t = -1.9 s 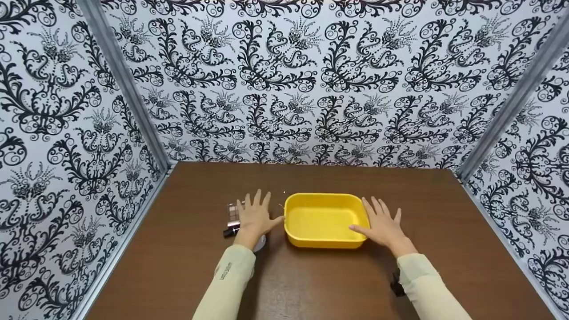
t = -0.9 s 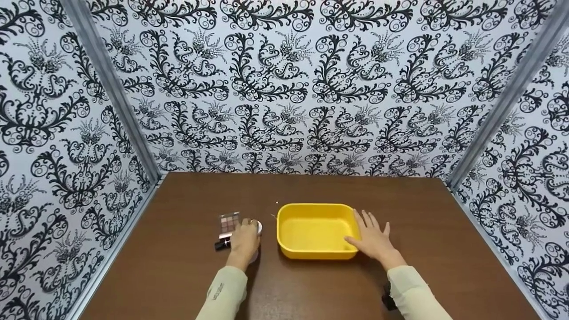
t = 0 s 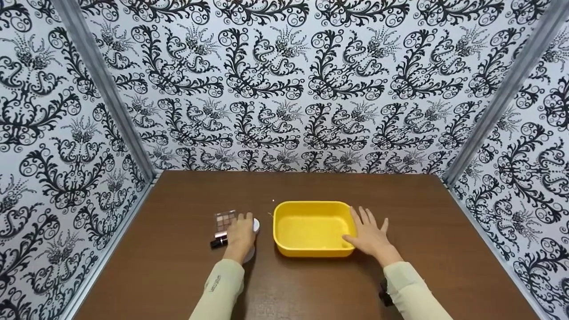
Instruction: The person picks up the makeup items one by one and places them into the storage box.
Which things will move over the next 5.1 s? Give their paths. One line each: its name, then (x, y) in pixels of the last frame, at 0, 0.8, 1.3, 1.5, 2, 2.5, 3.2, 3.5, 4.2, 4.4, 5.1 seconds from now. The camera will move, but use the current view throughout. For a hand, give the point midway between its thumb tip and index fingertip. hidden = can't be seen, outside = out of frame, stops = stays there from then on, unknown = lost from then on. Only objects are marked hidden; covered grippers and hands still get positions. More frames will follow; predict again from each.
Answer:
small white cream jar: (253, 226) (254, 212) (270, 203) (276, 203) (299, 205) (320, 213) (328, 228) (331, 227) stops
left hand: (252, 227) (255, 215) (271, 206) (278, 206) (301, 208) (321, 216) (330, 229) (331, 230) (334, 227) (330, 223) (292, 204)

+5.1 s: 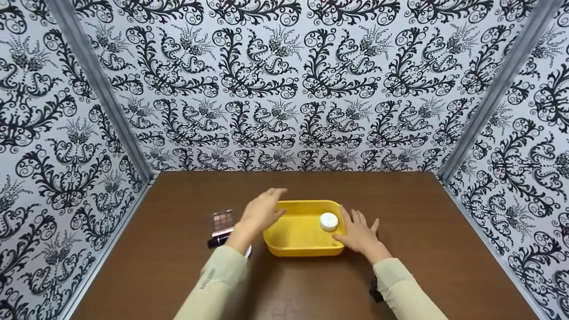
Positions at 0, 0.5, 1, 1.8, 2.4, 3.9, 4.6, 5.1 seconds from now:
round pale blue compact: (240, 250) (240, 250) (240, 250) (238, 248) (240, 249) (242, 240) (241, 225) (250, 217)
left hand: (287, 202) (251, 226) (240, 251) (240, 247) (243, 245) (242, 236) (240, 220) (249, 212)

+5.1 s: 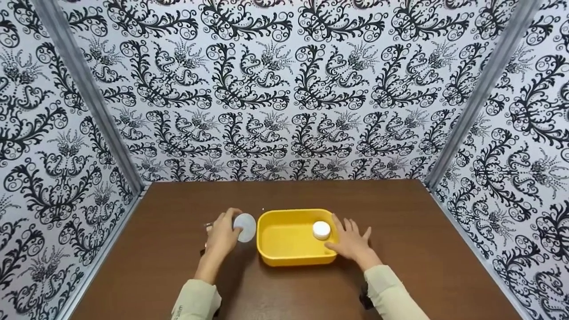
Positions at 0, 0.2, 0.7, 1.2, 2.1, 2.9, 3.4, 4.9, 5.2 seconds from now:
round pale blue compact: (244, 228) (248, 226) (263, 225) (281, 233) (309, 248) (322, 248) stops
left hand: (243, 222) (246, 220) (262, 220) (280, 229) (305, 242) (312, 251) (310, 244) (241, 229) (226, 234)

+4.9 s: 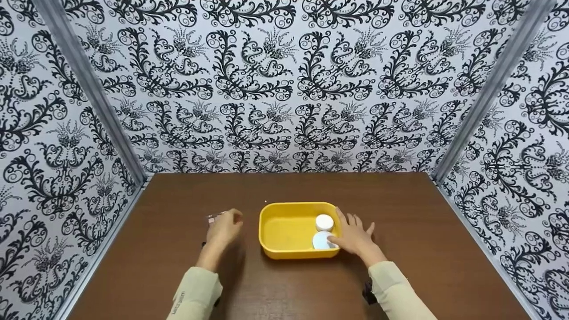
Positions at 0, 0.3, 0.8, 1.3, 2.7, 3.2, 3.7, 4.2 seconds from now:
black lipstick tube: (217, 242) (217, 242) (217, 242) (217, 242) (224, 239) (235, 230) (255, 224) (286, 229)
left hand: (243, 222) (227, 226) (211, 238) (208, 246) (217, 245) (228, 235) (249, 228) (281, 230)

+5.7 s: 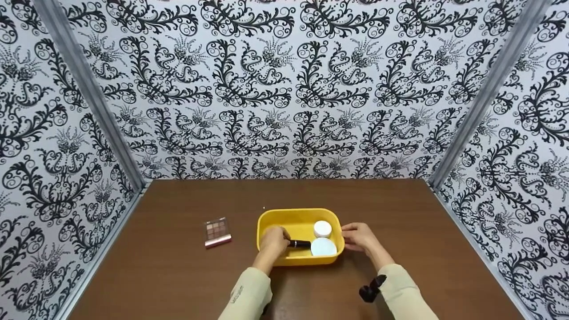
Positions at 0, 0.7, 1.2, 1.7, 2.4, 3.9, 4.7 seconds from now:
left hand: (291, 244) (292, 257) (294, 245) (276, 230) (233, 235) (212, 244) (215, 242)

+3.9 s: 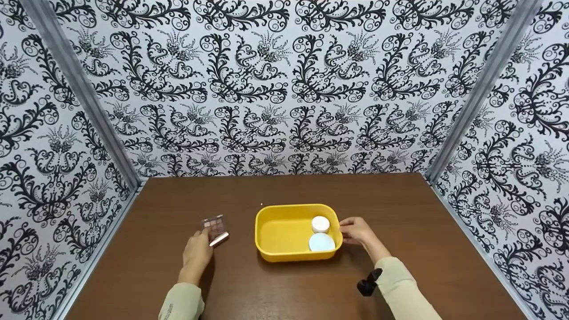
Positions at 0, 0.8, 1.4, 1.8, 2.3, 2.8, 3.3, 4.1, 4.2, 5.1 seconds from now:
metallic pink lip gloss tube: (217, 240) (220, 241) (229, 231) (235, 226) (249, 222) (266, 225) (278, 231) (290, 248) stops
left hand: (210, 241) (213, 239) (225, 238) (232, 232) (245, 227) (261, 229) (274, 234) (286, 249) (286, 250) (289, 244)

